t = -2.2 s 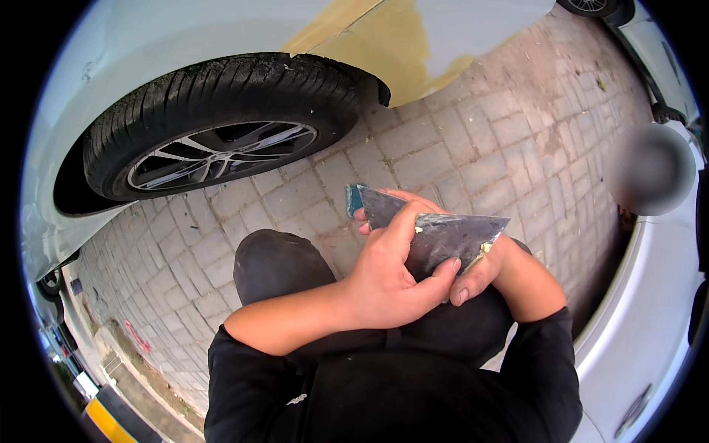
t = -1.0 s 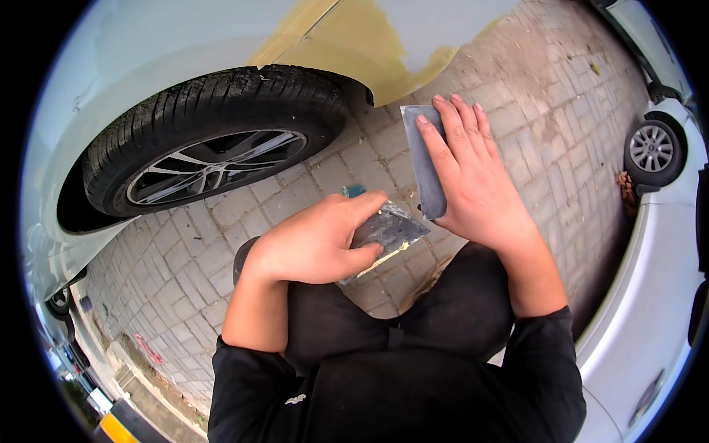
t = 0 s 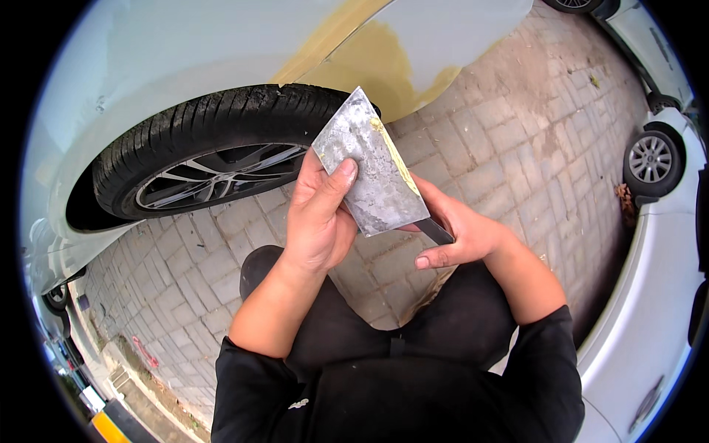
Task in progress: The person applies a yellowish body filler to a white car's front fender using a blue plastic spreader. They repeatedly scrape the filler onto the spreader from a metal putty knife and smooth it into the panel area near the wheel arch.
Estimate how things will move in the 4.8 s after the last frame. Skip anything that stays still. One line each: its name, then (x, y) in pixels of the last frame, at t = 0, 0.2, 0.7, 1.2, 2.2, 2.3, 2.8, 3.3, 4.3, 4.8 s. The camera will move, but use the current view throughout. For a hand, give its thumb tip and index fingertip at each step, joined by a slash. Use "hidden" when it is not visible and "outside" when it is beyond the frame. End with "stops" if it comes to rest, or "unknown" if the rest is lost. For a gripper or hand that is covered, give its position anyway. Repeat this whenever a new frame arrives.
shiny metal putty scraper: (373, 166) (402, 173) (453, 156) (452, 174) (469, 173) (466, 172) (444, 174) (427, 209) (461, 162) (430, 199)
dark metal putty scraper: (435, 230) (435, 240) (383, 167) (352, 172) (401, 200) (382, 184) (448, 236) (345, 169) (366, 167) (358, 170)
left hand: (351, 166)/(353, 133) (387, 184)/(394, 176) (409, 197)/(406, 228) (355, 173)/(357, 154) (400, 204)/(400, 190) (387, 197)/(386, 181) (445, 254)/(448, 232) (355, 170)/(350, 154) (362, 178)/(361, 157) (353, 163)/(359, 150)
right hand: (418, 260)/(395, 163) (424, 211)/(393, 162) (458, 180)/(426, 154) (455, 220)/(427, 154) (481, 208)/(438, 152) (482, 209)/(440, 153) (509, 183)/(416, 149) (446, 251)/(407, 168) (448, 183)/(461, 128) (430, 222)/(426, 184)

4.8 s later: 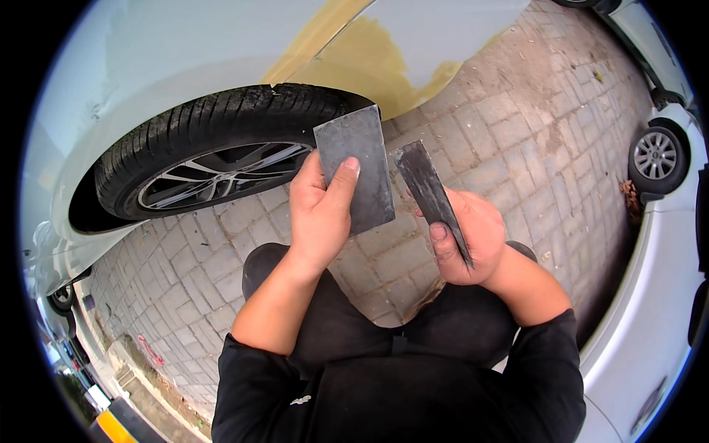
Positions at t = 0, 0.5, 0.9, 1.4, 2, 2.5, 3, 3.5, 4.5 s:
shiny metal putty scraper: (430, 197) (415, 197) (450, 218) (453, 233) (443, 242) (425, 194) (462, 185) (445, 175) (390, 186)
dark metal putty scraper: (357, 168) (346, 181) (400, 190) (399, 196) (385, 183) (451, 234) (388, 177) (440, 218) (441, 162)
left hand: (352, 161)/(358, 148) (343, 183)/(360, 152) (407, 198)/(409, 172) (410, 206)/(406, 184) (403, 205)/(400, 179) (437, 248)/(426, 216) (401, 187)/(391, 159) (436, 234)/(427, 202) (417, 212)/(412, 239)
right hand: (430, 221)/(426, 182) (430, 196)/(420, 160) (502, 252)/(396, 170) (442, 281)/(404, 173) (446, 301)/(389, 198) (502, 200)/(391, 153) (547, 183)/(440, 133) (538, 176)/(450, 124) (464, 184)/(425, 163)

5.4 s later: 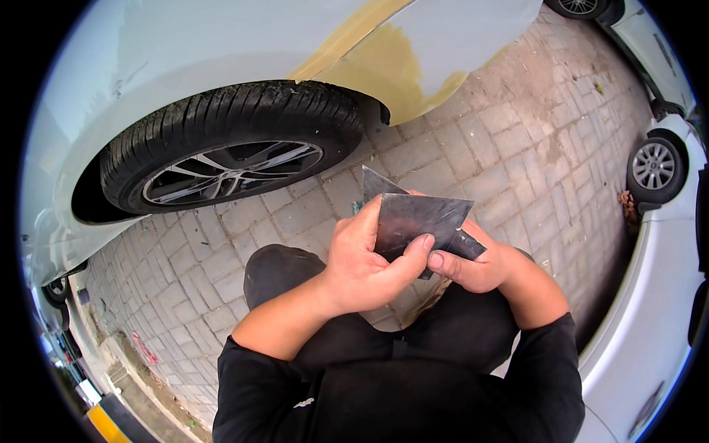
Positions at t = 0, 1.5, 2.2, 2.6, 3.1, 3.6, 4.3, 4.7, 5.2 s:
shiny metal putty scraper: (419, 221) (374, 180) (388, 204) (381, 197) (344, 183) (410, 200) (377, 178) (406, 196) (387, 170)
dark metal putty scraper: (461, 245) (464, 241) (443, 237) (440, 154) (436, 182) (467, 211) (450, 217) (454, 231) (460, 178)
left hand: (421, 239)/(420, 204) (372, 181)/(368, 154) (375, 183)/(390, 160) (369, 177)/(385, 155) (315, 168)/(351, 158) (407, 190)/(414, 174) (387, 172)/(379, 154) (415, 193)/(409, 176) (390, 179)/(376, 171)
right hand: (431, 262)/(401, 197) (447, 221)/(447, 207) (429, 224)/(427, 204) (438, 185)/(436, 153) (456, 206)/(437, 189) (529, 254)/(400, 164) (458, 285)/(415, 170) (451, 276)/(403, 199) (503, 193)/(438, 133)

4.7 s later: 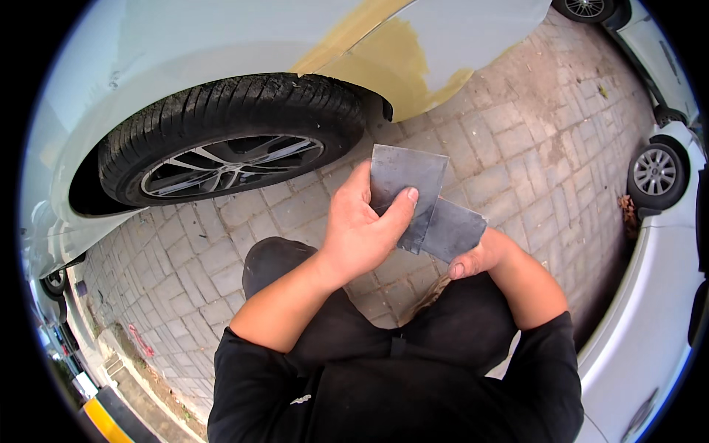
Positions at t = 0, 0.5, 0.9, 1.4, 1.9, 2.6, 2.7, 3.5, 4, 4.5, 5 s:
shiny metal putty scraper: (407, 194) (388, 167) (409, 181) (456, 253) (456, 256) (440, 285) (443, 273) (398, 178) (339, 133) (328, 120) (366, 102)
dark metal putty scraper: (454, 230) (462, 178) (460, 176) (490, 161) (500, 154) (492, 159) (490, 158) (465, 192) (439, 192) (435, 196) (436, 201)
left hand: (416, 192)/(410, 174) (391, 177)/(377, 168) (416, 194)/(403, 190) (450, 265)/(443, 253) (455, 253)/(469, 239) (443, 289)/(441, 279) (439, 277)/(437, 267) (408, 175)/(405, 149) (320, 136)/(324, 108) (297, 140)/(317, 90) (312, 130)/(346, 70)
right hand: (451, 276)/(403, 197) (506, 194)/(440, 131) (473, 194)/(437, 134) (542, 173)/(469, 110) (539, 168)/(481, 103) (524, 168)/(470, 107) (522, 173)/(471, 108) (471, 205)/(429, 142) (453, 220)/(413, 154) (447, 231)/(410, 164) (447, 240)/(410, 168)

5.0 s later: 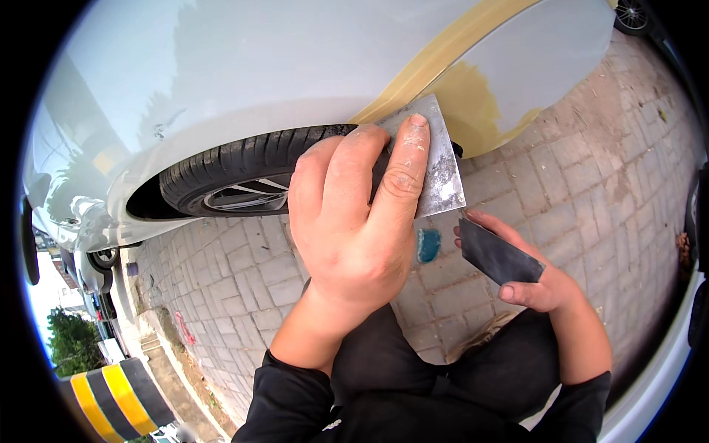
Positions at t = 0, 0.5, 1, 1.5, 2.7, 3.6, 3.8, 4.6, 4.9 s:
shiny metal putty scraper: (432, 157) (473, 171) (409, 171) (456, 239) (529, 144) (518, 149) (511, 155) (438, 291) (320, 271)
dark metal putty scraper: (497, 255) (493, 263) (494, 264) (515, 256) (501, 258) (499, 262) (499, 266) (517, 243) (518, 245)
left hand: (376, 180)/(409, 123) (418, 192)/(462, 144) (398, 181)/(411, 147) (461, 235)/(464, 212) (519, 98)/(532, 92) (495, 105)/(514, 95) (481, 106)/(504, 99) (440, 281)/(445, 256) (324, 287)/(325, 275)
right hand: (502, 299)/(476, 215) (495, 311)/(469, 221) (495, 315)/(469, 221) (512, 294)/(478, 205) (499, 295)/(470, 246) (498, 302)/(468, 242) (497, 306)/(467, 236) (522, 289)/(489, 199) (516, 290)/(495, 197)

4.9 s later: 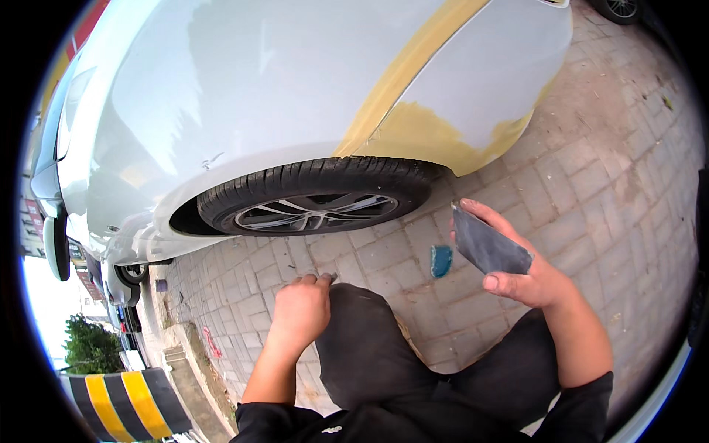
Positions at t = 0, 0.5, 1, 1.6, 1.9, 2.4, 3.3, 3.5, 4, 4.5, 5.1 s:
shiny metal putty scraper: (331, 278) (435, 272) (433, 250) (441, 253) (442, 251) (439, 248) (392, 231) (408, 234) (419, 233) (423, 261) (428, 255)
dark metal putty scraper: (489, 245) (483, 241) (485, 222) (436, 157) (432, 153) (427, 146) (454, 253) (457, 258) (463, 262) (461, 253) (458, 224)
left hand: (335, 291)/(336, 282) (431, 277)/(440, 265) (430, 246)/(445, 241) (439, 254)/(447, 250) (438, 252)/(446, 248) (435, 250)/(442, 248) (390, 226)/(400, 218) (399, 234)/(400, 222) (421, 233)/(417, 222) (421, 251)/(438, 234) (431, 242)/(440, 234)
right hand: (484, 283)/(469, 205) (475, 257)/(474, 248) (479, 215)/(479, 198) (441, 159)/(421, 135) (436, 152)/(418, 135) (441, 166)/(413, 141) (448, 244)/(453, 230) (453, 250)/(457, 237) (451, 248)/(455, 240) (452, 233)/(458, 220) (596, 315)/(670, 232)

